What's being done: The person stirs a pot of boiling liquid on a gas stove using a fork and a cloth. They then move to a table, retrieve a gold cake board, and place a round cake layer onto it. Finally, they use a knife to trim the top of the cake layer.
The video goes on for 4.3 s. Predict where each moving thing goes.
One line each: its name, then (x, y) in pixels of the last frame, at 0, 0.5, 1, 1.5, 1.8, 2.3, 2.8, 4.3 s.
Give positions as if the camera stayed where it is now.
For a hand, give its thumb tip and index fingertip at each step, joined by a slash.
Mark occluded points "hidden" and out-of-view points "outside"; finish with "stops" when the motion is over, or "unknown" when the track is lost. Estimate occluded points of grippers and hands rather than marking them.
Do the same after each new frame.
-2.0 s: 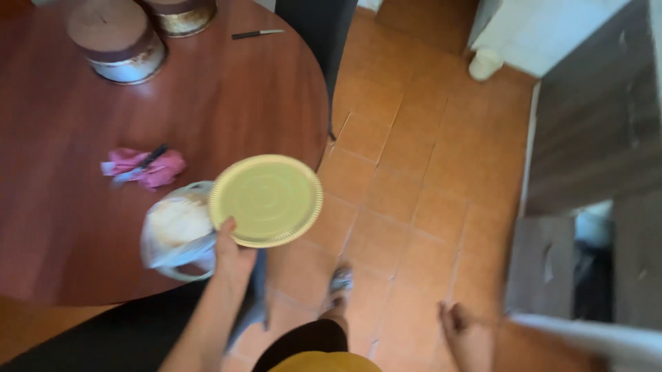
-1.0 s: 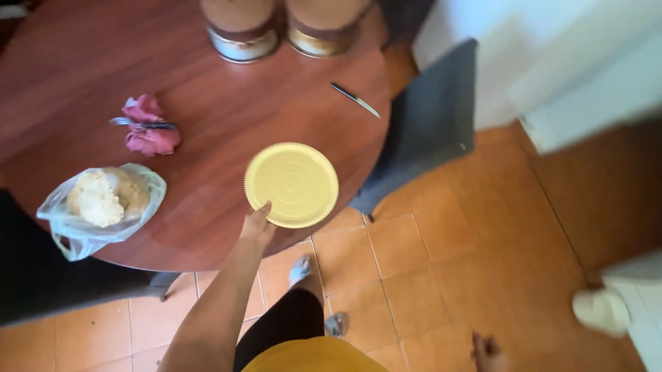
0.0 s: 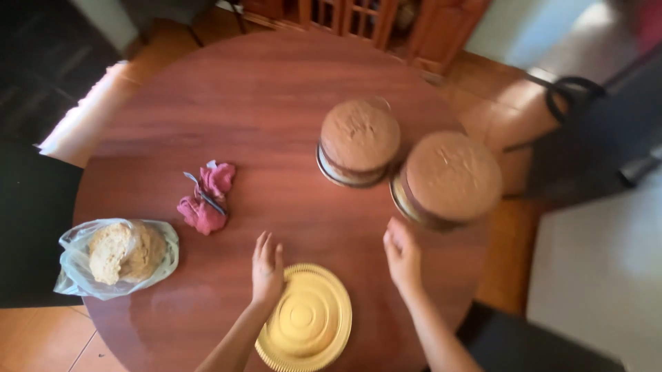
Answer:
small round chocolate cake layer: (360, 135) (356, 137) (359, 156) (302, 321) (307, 317) (310, 314) (310, 304) (310, 304)
black-handled knife: (418, 295) (418, 295) (418, 295) (418, 295) (418, 295) (418, 295) (418, 281) (365, 311)
left hand: (280, 248)/(271, 234) (317, 139)/(312, 150) (301, 166)/(306, 165) (244, 329)/(257, 325) (251, 331)/(259, 324) (264, 326)/(261, 322) (261, 313)/(254, 299) (253, 312)/(253, 309)
right hand: (386, 234)/(390, 225) (393, 119)/(394, 129) (399, 138)/(404, 146) (344, 301)/(344, 297) (344, 299)/(344, 293) (343, 298)/(346, 286) (410, 273)/(417, 261) (359, 329)/(362, 343)

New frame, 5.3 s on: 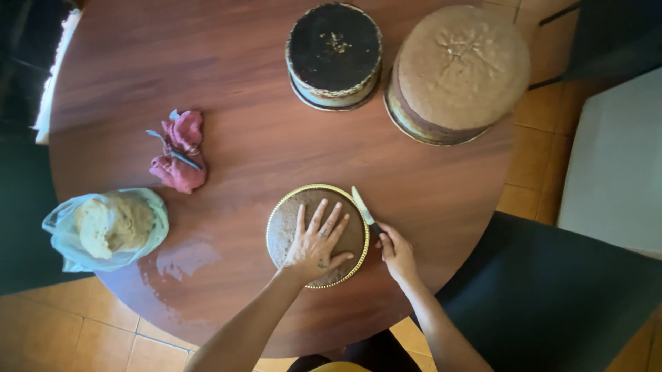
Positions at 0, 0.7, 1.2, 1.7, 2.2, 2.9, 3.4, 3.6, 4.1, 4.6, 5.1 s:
round gold cake board: (318, 236) (318, 236) (318, 236) (317, 235) (317, 232) (320, 232) (319, 229) (318, 227) (318, 221) stops
small round chocolate cake layer: (316, 237) (316, 237) (316, 237) (316, 236) (316, 233) (319, 233) (318, 230) (317, 229) (315, 222) stops
black-handled knife: (370, 220) (370, 232) (372, 250) (369, 270) (364, 274) (363, 269) (363, 267) (360, 261) (356, 254) (359, 272) (351, 270)
left hand: (355, 256)/(349, 215) (355, 253)/(350, 214) (354, 251)/(348, 214) (351, 248)/(344, 213) (351, 235)/(334, 202) (326, 259)/(315, 217) (331, 248)/(305, 217) (330, 243)/(299, 215) (333, 241)/(294, 217) (331, 277)/(327, 230) (344, 260)/(322, 222)
right hand: (383, 234)/(378, 224) (381, 241)/(374, 231) (382, 260)/(374, 249) (382, 281)/(376, 269) (377, 287)/(369, 272) (372, 280)/(371, 272) (372, 281)/(370, 271) (367, 271)/(365, 261) (361, 260)/(358, 254) (366, 283)/(364, 272) (359, 281)/(358, 273)

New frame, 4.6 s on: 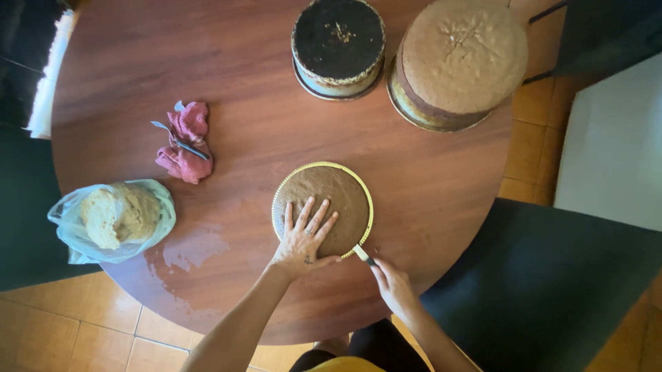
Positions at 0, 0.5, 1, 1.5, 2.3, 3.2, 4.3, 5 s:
round gold cake board: (323, 212) (320, 209) (316, 206) (315, 207) (307, 204) stops
small round chocolate cake layer: (322, 213) (319, 209) (314, 207) (313, 208) (305, 204) (307, 209) stops
black-handled knife: (365, 257) (358, 254) (370, 244) (357, 256) (342, 243) (340, 249) (327, 260) (334, 269)
left hand: (341, 259)/(336, 213) (352, 242)/(331, 205) (328, 254)/(300, 198) (331, 253)/(299, 199) (334, 236)/(283, 203) (330, 240)/(275, 216) (282, 208)/(262, 206) (276, 211)/(276, 212)
right hand: (373, 267)/(371, 257) (366, 264)/(364, 258) (377, 252)/(377, 246) (363, 261)/(361, 255) (347, 250)/(345, 245) (342, 253)/(341, 249) (332, 269)/(332, 261) (342, 280)/(342, 275)

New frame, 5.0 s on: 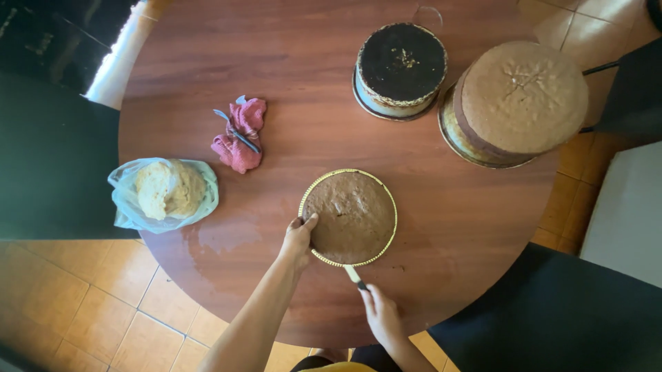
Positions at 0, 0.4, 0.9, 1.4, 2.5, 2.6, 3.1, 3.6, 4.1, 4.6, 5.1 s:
domed chocolate cake slice: hidden hidden hidden (347, 216) (346, 213) (347, 213) (339, 201) (350, 217) (348, 220) (334, 219) (341, 228)
black-handled knife: (358, 281) (407, 290) (400, 244) (388, 241) (360, 259) (360, 259) (374, 255) (431, 237) (433, 242) stops
left hand: (315, 213)/(314, 215) (314, 219)/(303, 214) (391, 262)/(376, 207) (372, 245)/(365, 210) (364, 234)/(362, 208) (365, 235)/(362, 207) (349, 217)/(346, 194) (392, 257)/(376, 220) (315, 217)/(301, 213) (298, 211)/(330, 209) (304, 180)/(339, 180)
right hand: (364, 294)/(364, 289) (415, 307)/(408, 304) (407, 261)/(400, 259) (386, 247)/(388, 235) (362, 261)/(358, 246) (358, 262)/(357, 246) (383, 274)/(380, 257) (434, 259)/(435, 243) (368, 217)/(385, 210) (345, 245)/(351, 230) (389, 229)/(402, 209)

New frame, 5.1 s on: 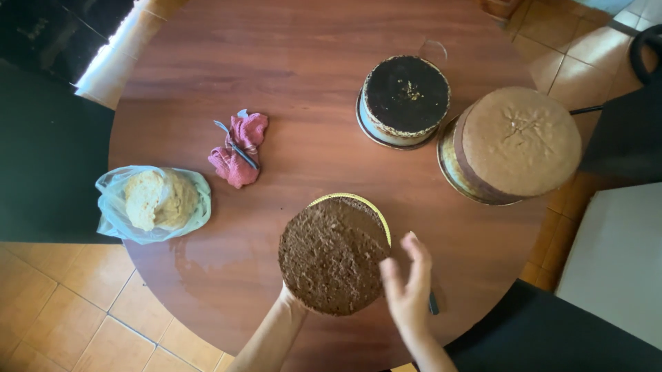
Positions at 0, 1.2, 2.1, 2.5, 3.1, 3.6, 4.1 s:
round gold cake board: (343, 240) (343, 240) (337, 236) (303, 125) (305, 101) stops
small round chocolate cake layer: (345, 238) (345, 238) (335, 236) (302, 121) (306, 99) stops
domed chocolate cake slice: (333, 257) (407, 93) stops
crumpled pink cloth: (239, 150) (239, 150) (239, 150) (239, 150) (239, 150) (251, 153) (352, 222)
black-handled fork: (236, 146) (236, 146) (236, 146) (236, 146) (236, 146) (235, 165) (258, 237)
left hand: (300, 206)/(335, 208) (327, 106)/(333, 120) (278, 238)/(278, 234) (257, 121)/(259, 118) (261, 121)/(258, 118) (252, 180)/(237, 168) (271, 250)/(266, 245)
right hand: (383, 264)/(397, 245) (440, 118)/(455, 106) (392, 241)/(389, 234) (345, 134)/(349, 119) (333, 148)/(331, 133) (296, 176)/(298, 175) (359, 217)/(362, 199)

